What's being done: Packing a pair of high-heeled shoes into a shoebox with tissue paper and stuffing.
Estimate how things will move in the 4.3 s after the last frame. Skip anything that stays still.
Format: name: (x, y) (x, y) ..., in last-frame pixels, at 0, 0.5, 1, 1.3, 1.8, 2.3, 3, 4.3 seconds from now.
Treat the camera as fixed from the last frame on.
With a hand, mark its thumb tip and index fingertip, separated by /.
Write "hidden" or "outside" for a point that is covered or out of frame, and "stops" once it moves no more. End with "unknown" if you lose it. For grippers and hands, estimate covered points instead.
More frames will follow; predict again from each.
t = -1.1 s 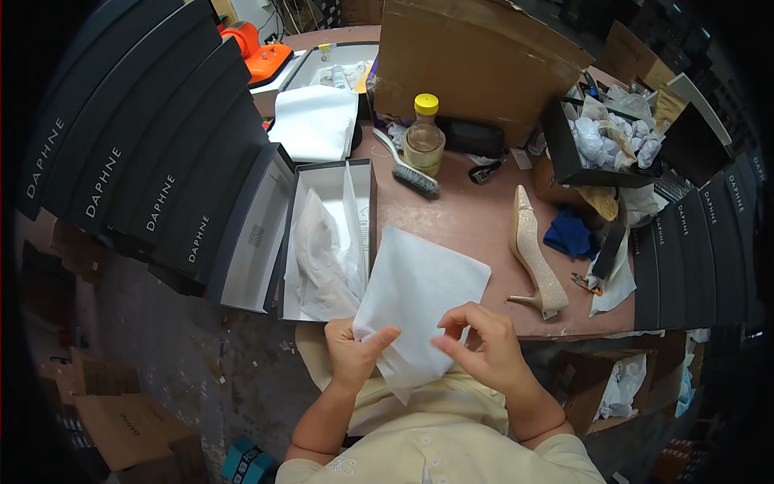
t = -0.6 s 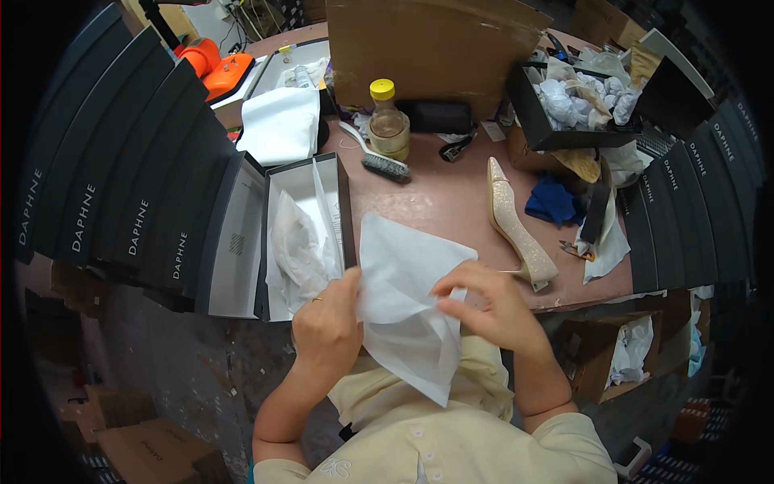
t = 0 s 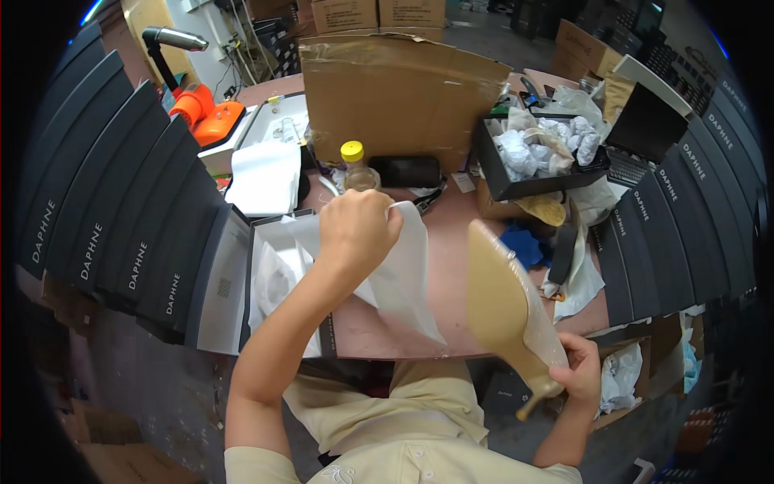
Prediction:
white tissue shoe bag: (397, 272) (377, 286) (415, 324) (420, 371) (428, 373) (415, 314) (325, 242) (295, 280)
glittery beige high-heeled shoe: (514, 315) (446, 362) (422, 340) hidden hidden hidden hidden hidden
left hand: (390, 212)/(383, 204) (404, 311)/(416, 287) (387, 311)/(394, 280) (378, 260)/(410, 257) (421, 278)/(445, 291) (390, 334)/(426, 311) (323, 281)/(318, 253) (221, 351)/(201, 345)
right hand: (548, 372)/(543, 339) (486, 374)/(465, 359) (457, 397)/(479, 328) outside/(469, 470) (434, 389)/(450, 305) (426, 366)/(426, 311) (325, 178)/(307, 186) (297, 339)/(301, 309)

